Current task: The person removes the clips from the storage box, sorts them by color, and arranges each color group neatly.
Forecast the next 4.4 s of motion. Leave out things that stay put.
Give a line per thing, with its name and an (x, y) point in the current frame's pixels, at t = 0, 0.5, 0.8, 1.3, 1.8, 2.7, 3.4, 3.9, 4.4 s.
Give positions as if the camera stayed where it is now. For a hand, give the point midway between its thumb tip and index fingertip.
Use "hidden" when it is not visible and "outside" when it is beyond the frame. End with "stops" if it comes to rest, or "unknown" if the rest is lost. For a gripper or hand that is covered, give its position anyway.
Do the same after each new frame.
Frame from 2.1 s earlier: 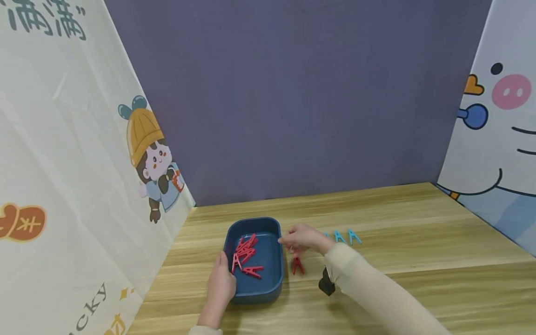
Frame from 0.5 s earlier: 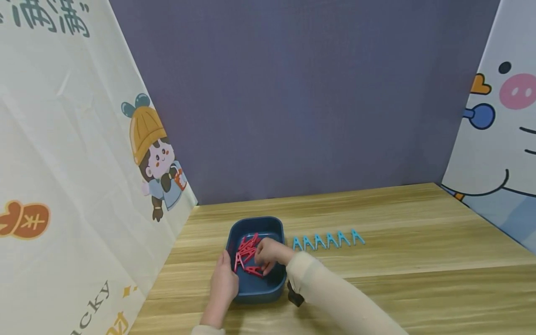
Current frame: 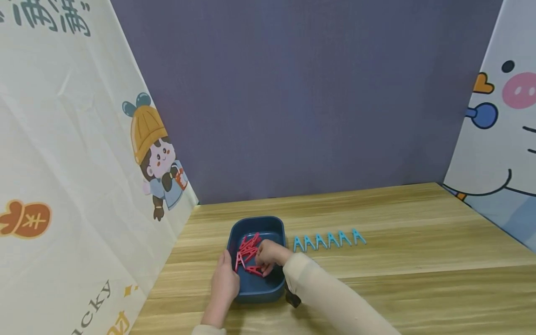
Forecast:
red plastic clip: (255, 271) (253, 273) (253, 274) (250, 270) (245, 259) (256, 246) (265, 235) (275, 230) (288, 229)
right hand: (259, 267) (259, 273) (260, 273) (257, 269) (253, 262) (258, 246) (269, 238) (279, 233) (292, 232)

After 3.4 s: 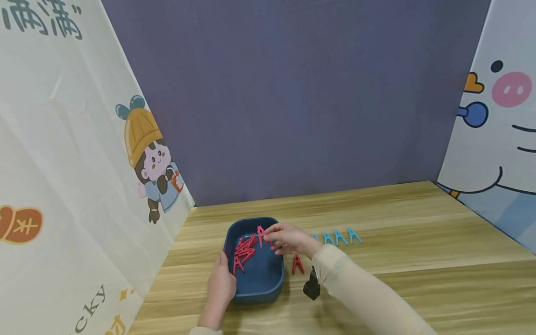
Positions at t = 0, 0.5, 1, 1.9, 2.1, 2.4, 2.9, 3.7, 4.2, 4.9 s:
red plastic clip: (261, 235) (271, 231) (283, 230) (301, 236) (304, 240) (306, 248) (308, 255) (309, 260) stops
right hand: (265, 239) (274, 234) (288, 232) (306, 240) (308, 244) (311, 252) (313, 260) (315, 264) (316, 263) (294, 238)

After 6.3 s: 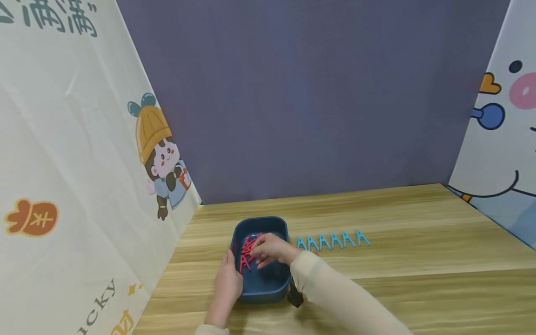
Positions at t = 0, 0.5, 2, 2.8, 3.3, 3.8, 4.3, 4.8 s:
red plastic clip: (245, 263) (245, 263) (240, 266) (240, 269) (243, 252) (257, 233) (270, 230) (287, 226)
right hand: (252, 255) (248, 262) (244, 274) (244, 279) (247, 263) (260, 242) (274, 237) (293, 232)

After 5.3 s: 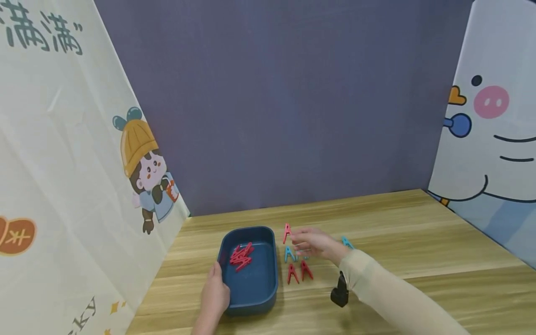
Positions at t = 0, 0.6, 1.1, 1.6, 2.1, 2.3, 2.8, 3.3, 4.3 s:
red plastic clip: (287, 233) (299, 238) (308, 242) (314, 247) (318, 256) (318, 260) (318, 267) stops
right hand: (293, 238) (305, 244) (315, 248) (322, 256) (324, 263) (326, 267) (326, 273) (327, 275) (304, 251)

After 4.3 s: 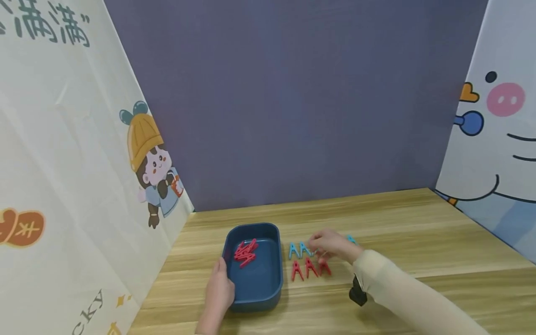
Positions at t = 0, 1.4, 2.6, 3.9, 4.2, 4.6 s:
right hand: (310, 248) (251, 245) (252, 262) (246, 258) stops

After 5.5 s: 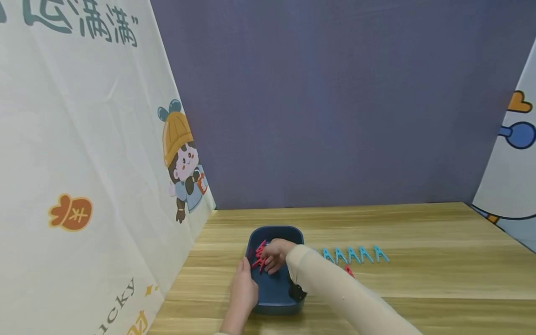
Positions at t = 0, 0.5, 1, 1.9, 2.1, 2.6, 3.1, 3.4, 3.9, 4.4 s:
red plastic clip: (260, 263) (257, 263) (254, 262) (256, 250) (259, 245) (289, 238) (321, 238) (335, 239) (347, 246) (358, 257)
right hand: (262, 261) (258, 266) (256, 265) (258, 255) (261, 248) (292, 242) (326, 239) (340, 241) (353, 249) (364, 260)

